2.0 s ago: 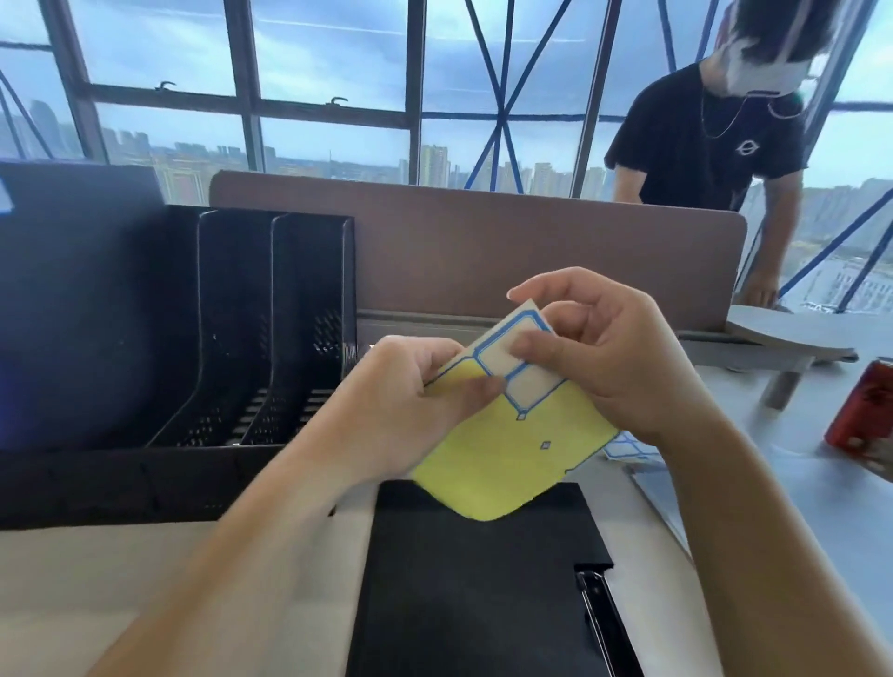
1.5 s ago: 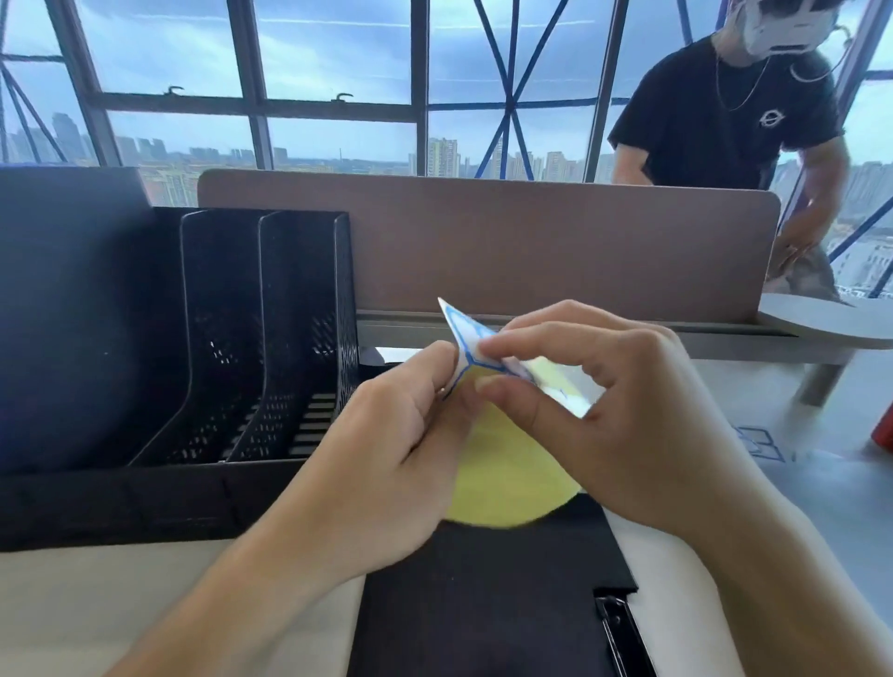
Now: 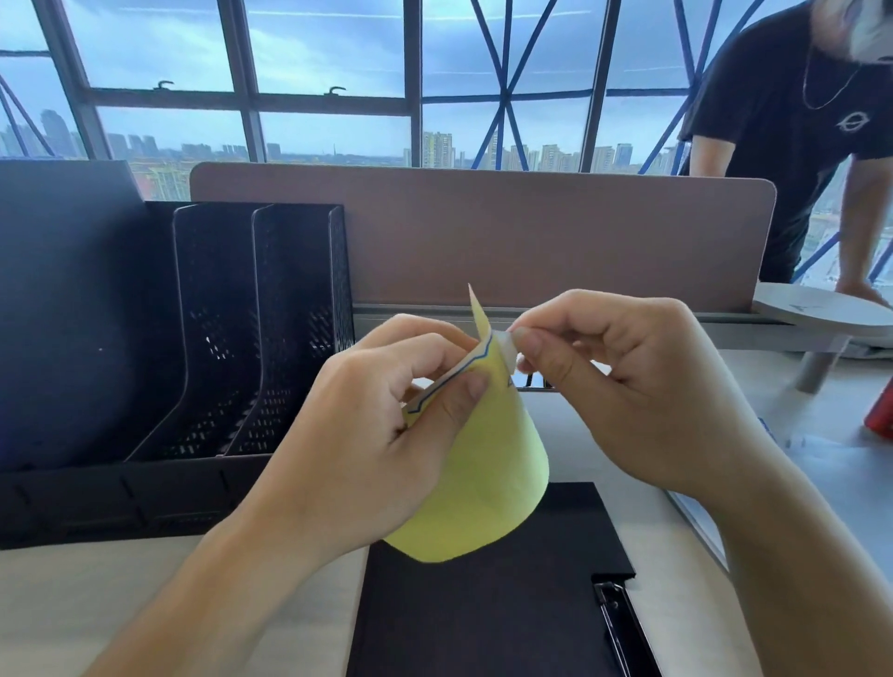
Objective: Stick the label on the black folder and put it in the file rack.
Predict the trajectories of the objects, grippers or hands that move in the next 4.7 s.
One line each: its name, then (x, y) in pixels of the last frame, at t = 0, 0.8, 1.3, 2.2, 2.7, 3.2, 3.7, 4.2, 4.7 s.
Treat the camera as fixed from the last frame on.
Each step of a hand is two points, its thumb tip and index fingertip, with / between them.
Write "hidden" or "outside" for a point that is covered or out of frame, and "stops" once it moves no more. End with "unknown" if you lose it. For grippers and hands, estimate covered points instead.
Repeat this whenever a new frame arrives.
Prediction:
yellow label backing sheet: (477, 463) (455, 523) (442, 432) (480, 430) (472, 446) stops
white label with blue border: (508, 348) (503, 350) (530, 349) (565, 369) (476, 417) (434, 389) (468, 404) (455, 466) (456, 517)
black clip folder: (488, 597) (488, 597) (488, 597) (488, 597) (488, 597) (488, 597) (488, 597) (492, 635) (524, 662)
left hand: (483, 371)/(499, 397) (490, 378)/(516, 327) (440, 370)/(460, 366) (487, 380)/(493, 370) (465, 398)/(475, 424) (415, 372)/(412, 348) (443, 401)/(424, 367) (410, 471)/(406, 453) (406, 512)/(411, 484)
right hand: (525, 334)/(502, 355) (499, 352)/(501, 346) (538, 340)/(544, 340) (573, 357)/(575, 373) (486, 405)/(494, 403) (478, 403)/(476, 365) (480, 395)/(479, 402) (458, 466)/(460, 465) (458, 505)/(462, 509)

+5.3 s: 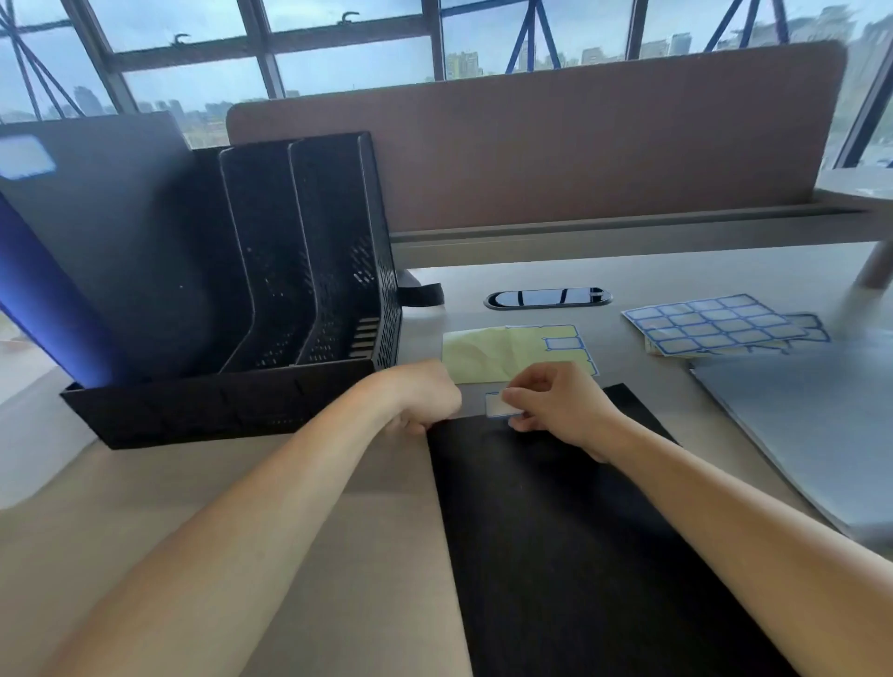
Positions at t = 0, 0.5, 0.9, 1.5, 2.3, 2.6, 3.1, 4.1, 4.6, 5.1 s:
white label with blue border: (502, 405) (522, 369) (493, 397) (490, 403) (488, 401) (488, 402) (481, 409) (484, 412) (481, 417) (480, 418)
black clip folder: (579, 537) (592, 522) (593, 498) (587, 496) (586, 498) (589, 499) (582, 501) (585, 509) stops
left hand: (438, 408)/(452, 415) (469, 441)/(477, 412) (476, 422)/(492, 393) (481, 425)/(485, 386) (485, 437)/(485, 381) (482, 437)/(485, 380) (476, 399)/(481, 384) (472, 402)/(474, 391) (482, 399)/(494, 411) (479, 419)/(499, 417)
right hand: (503, 393)/(505, 398) (518, 369)/(522, 369) (484, 391)/(501, 391) (489, 383)/(495, 395) (488, 385)/(494, 394) (488, 385)/(494, 395) (482, 391)/(487, 397) (493, 382)/(503, 392) (489, 397)/(498, 401) (492, 400)/(502, 401)

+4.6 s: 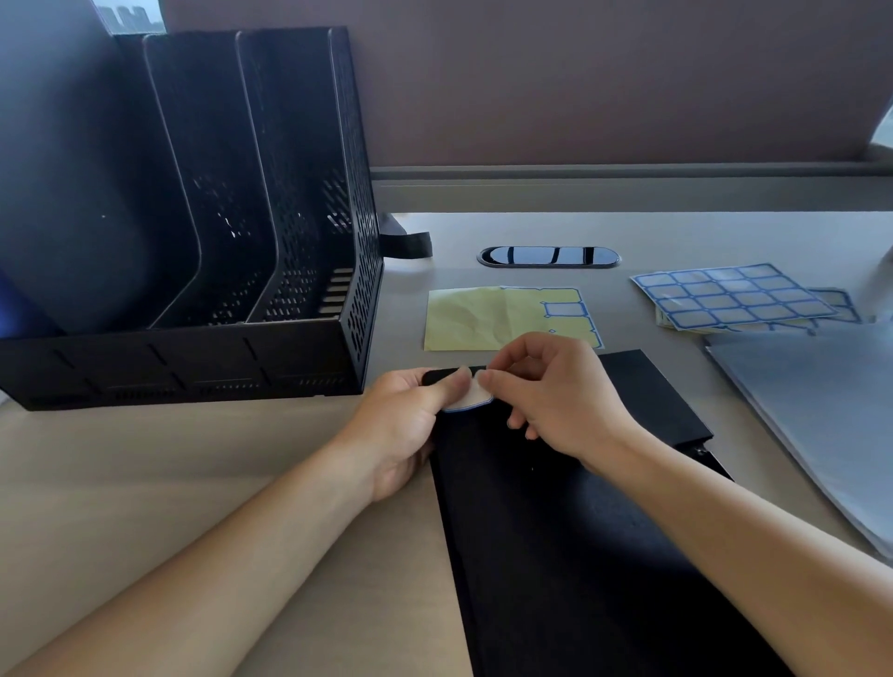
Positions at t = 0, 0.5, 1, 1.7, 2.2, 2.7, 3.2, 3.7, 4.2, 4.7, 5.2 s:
white label with blue border: (469, 394) (467, 395) (464, 395) (461, 394) (460, 395) (456, 404) (458, 410) (461, 396) (434, 376) (434, 348) (415, 175)
black clip folder: (579, 505) (583, 506) (584, 512) (585, 511) (584, 515) (584, 523) (579, 521) (589, 522) (598, 519) (612, 499) (547, 361)
left hand: (472, 372)/(485, 387) (467, 396)/(490, 394) (474, 395)/(484, 389) (479, 386)/(488, 377) (495, 395)/(487, 380) (472, 368)/(464, 402) (480, 369)/(467, 400) (461, 360)/(475, 382) (421, 333)/(410, 388) (440, 353)/(421, 331) (458, 337)/(475, 305)
right hand: (480, 370)/(490, 376) (483, 374)/(495, 377) (482, 375)/(491, 380) (466, 369)/(481, 363) (464, 362)/(478, 369) (466, 405)/(458, 375) (459, 398)/(459, 377) (465, 371)/(477, 367) (630, 365)/(657, 392) (645, 356)/(645, 369) (588, 362)/(624, 281)

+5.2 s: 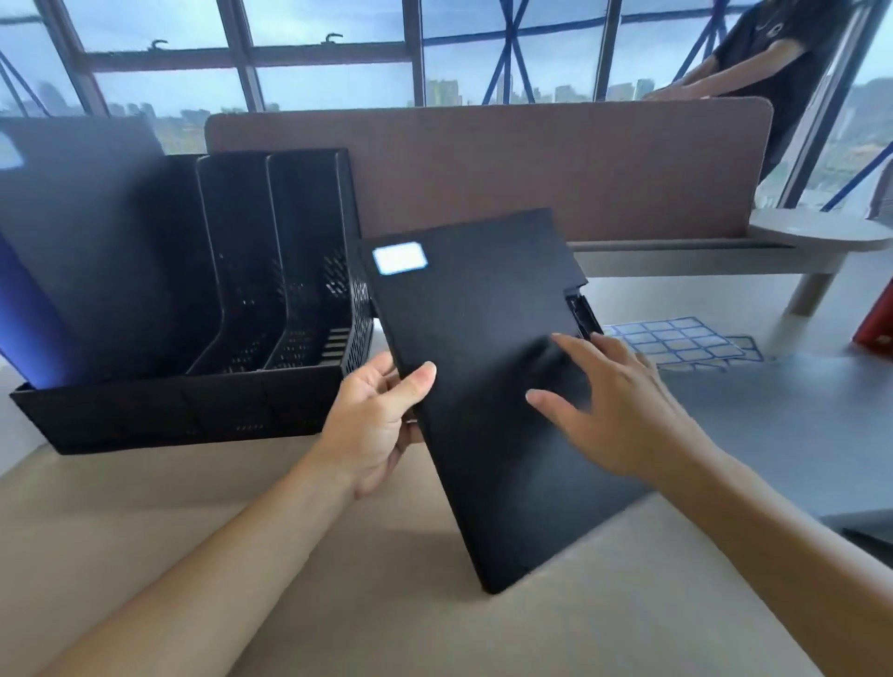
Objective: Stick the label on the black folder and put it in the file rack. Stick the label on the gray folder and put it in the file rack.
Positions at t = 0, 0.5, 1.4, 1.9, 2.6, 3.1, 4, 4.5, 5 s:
white label with blue border: (400, 258) outside outside outside outside outside (19, 159) hidden hidden
black clip folder: (502, 391) (257, 169) outside (62, 164) outside outside (123, 247) stops
translucent gray A4 folder: (788, 419) (788, 419) (788, 419) (788, 419) (788, 419) (788, 419) (788, 419) (788, 419) (869, 425)
left hand: (433, 373)/(446, 349) (198, 234)/(199, 176) outside (3, 194)/outside outside outside (96, 334)/(68, 306) (609, 414)/(598, 395) (792, 505)/(802, 445)
right hand: (533, 390)/(559, 330) (243, 214)/(282, 86) outside (12, 178)/(41, 85) outside outside (131, 288)/(127, 261) (668, 376)/(673, 339) outside/(875, 463)

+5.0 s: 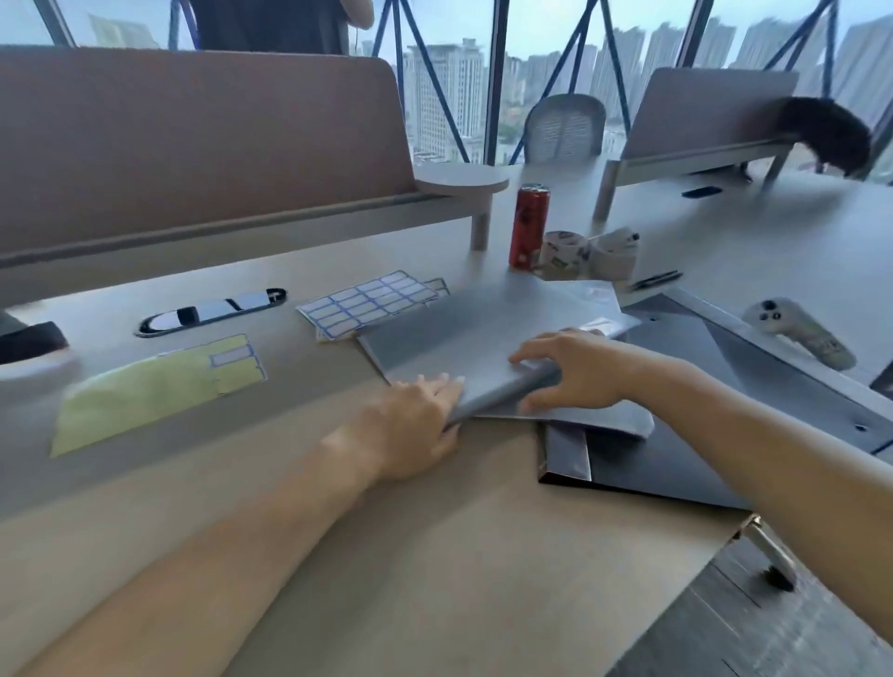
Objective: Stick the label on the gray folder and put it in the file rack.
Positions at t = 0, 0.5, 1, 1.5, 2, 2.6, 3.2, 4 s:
translucent gray A4 folder: (488, 335) (457, 318) (319, 341) (164, 363) (186, 506) (159, 407) (272, 535) (325, 530)
left hand: (461, 415)/(463, 363) (362, 347)/(342, 304) (150, 410)/(184, 403) outside (37, 266)/(76, 256) (161, 253)/(249, 306) (105, 519)/(135, 502) (166, 482)/(165, 441)
right hand: (516, 404)/(509, 359) (482, 323)/(482, 326) (377, 350)/(351, 348) (309, 357)/(310, 273) (245, 369)/(239, 375) (214, 251)/(192, 272) (172, 490)/(147, 469) (233, 407)/(230, 390)

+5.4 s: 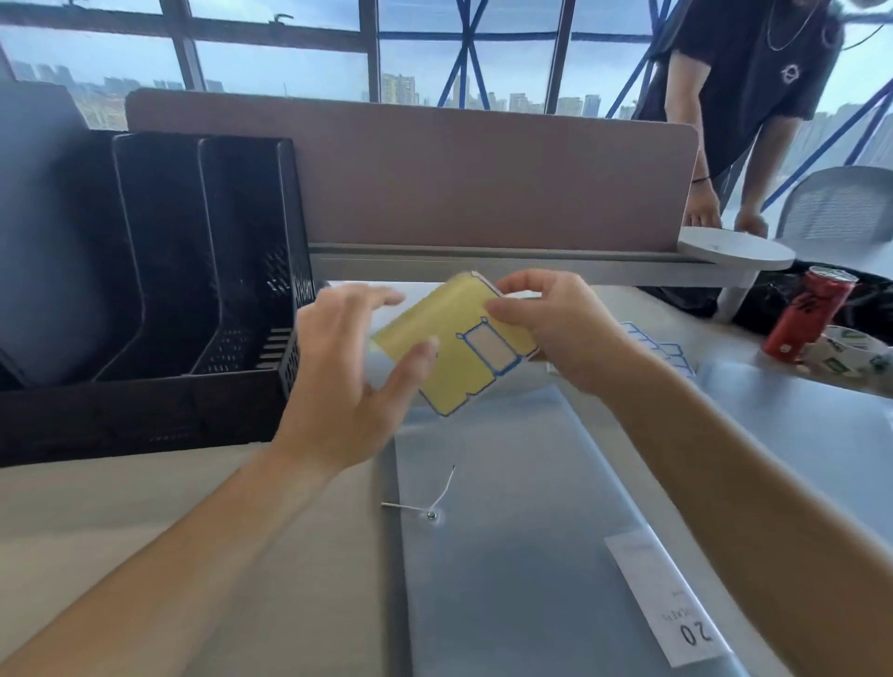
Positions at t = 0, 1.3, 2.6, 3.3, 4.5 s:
yellow label backing sheet: (458, 342) (466, 366) (498, 413) (484, 307) (473, 355)
left hand: (429, 339)/(408, 298) (453, 325)/(455, 306) (455, 320)/(458, 332) (486, 336)/(485, 328) (435, 303)/(468, 357)
right hand: (489, 306)/(488, 298) (487, 320)/(482, 289) (491, 325)/(493, 333) (484, 312)/(477, 336) (479, 336)/(460, 345)

